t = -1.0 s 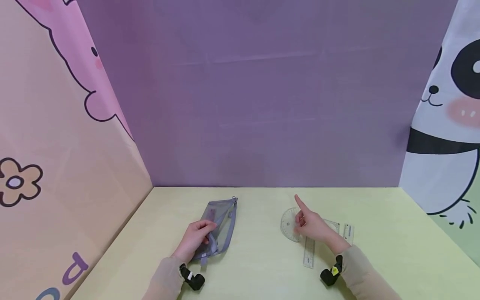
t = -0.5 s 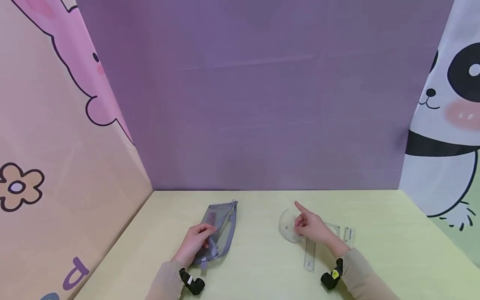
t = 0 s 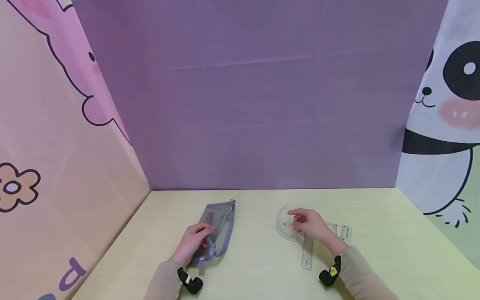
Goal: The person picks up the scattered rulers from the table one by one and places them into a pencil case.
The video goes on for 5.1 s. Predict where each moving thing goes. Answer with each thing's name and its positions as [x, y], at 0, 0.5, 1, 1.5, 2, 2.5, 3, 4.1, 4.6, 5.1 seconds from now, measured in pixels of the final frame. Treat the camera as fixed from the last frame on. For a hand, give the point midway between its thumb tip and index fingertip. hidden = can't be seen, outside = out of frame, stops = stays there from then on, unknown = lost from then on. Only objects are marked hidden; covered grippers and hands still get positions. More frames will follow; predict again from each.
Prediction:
clear round protractor: [289, 223] [291, 219] [291, 220] [289, 220] [275, 220] [258, 218] [247, 217] [228, 223] stops
right hand: [282, 217] [284, 213] [284, 213] [281, 213] [268, 213] [252, 213] [241, 212] [225, 215] stops

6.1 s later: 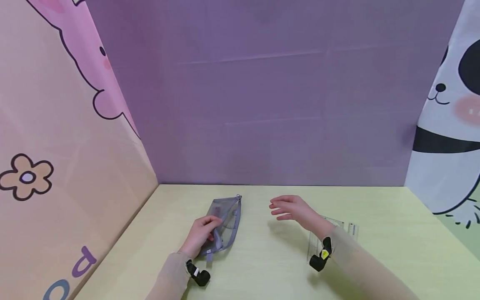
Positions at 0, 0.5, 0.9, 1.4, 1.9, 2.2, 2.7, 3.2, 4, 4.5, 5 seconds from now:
clear straight ruler: [313, 244] [313, 244] [313, 244] [313, 244] [322, 247] [329, 249] [327, 248] [325, 246] [325, 242] [324, 243] [319, 239]
right hand: [266, 202] [293, 208] [301, 223] [302, 230] [299, 231] [300, 231] [301, 230] [299, 231] [297, 228] [294, 228] [293, 220]

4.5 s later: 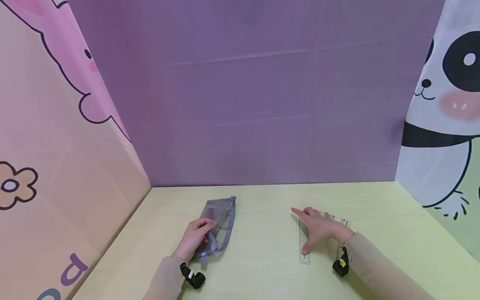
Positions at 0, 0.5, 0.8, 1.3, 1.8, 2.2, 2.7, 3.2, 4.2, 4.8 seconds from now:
clear straight ruler: [304, 240] [303, 237] [300, 236] [297, 230] [298, 230] [297, 231] [297, 231] [298, 232] stops
right hand: [289, 226] [287, 219] [286, 214] [286, 219] [290, 228] [289, 230] [290, 226] [289, 228] [289, 227] [286, 223]

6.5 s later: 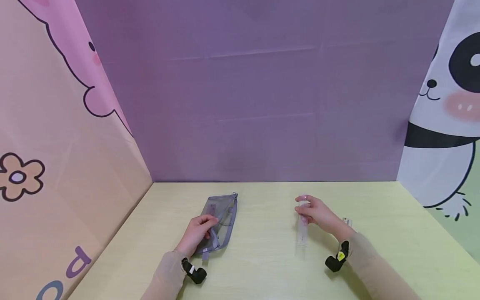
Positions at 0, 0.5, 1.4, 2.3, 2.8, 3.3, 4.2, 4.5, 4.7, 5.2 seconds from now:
clear straight ruler: [303, 223] [305, 221] [299, 219] [299, 218] [301, 218] [298, 219] [279, 217] [271, 217] [265, 217] [254, 218]
right hand: [288, 204] [290, 207] [290, 208] [291, 207] [292, 207] [289, 208] [270, 206] [262, 206] [256, 206] [246, 208]

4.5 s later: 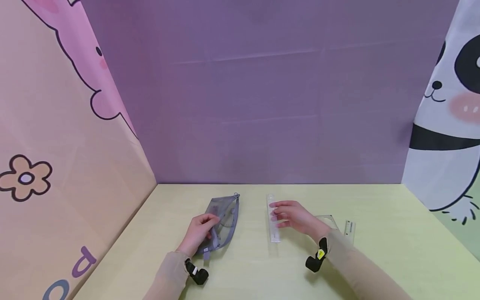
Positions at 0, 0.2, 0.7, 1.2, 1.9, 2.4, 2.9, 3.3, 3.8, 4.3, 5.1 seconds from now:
clear straight ruler: [273, 219] [267, 219] [256, 220] [247, 221] [236, 221] [232, 221] [227, 222] [224, 223] [222, 225] hidden hidden
right hand: [264, 208] [259, 208] [248, 210] [238, 212] [229, 213] [227, 212] [224, 210] [221, 212] [219, 215] [223, 214] [268, 207]

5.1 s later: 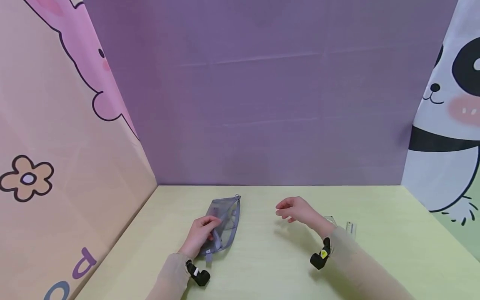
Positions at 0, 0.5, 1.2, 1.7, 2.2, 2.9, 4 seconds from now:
clear triangle set square: [330, 219] [330, 219] [327, 224] [321, 226] [315, 229] stops
right hand: [269, 209] [303, 211] [320, 224] [310, 227] [307, 226] [300, 225] [298, 226]

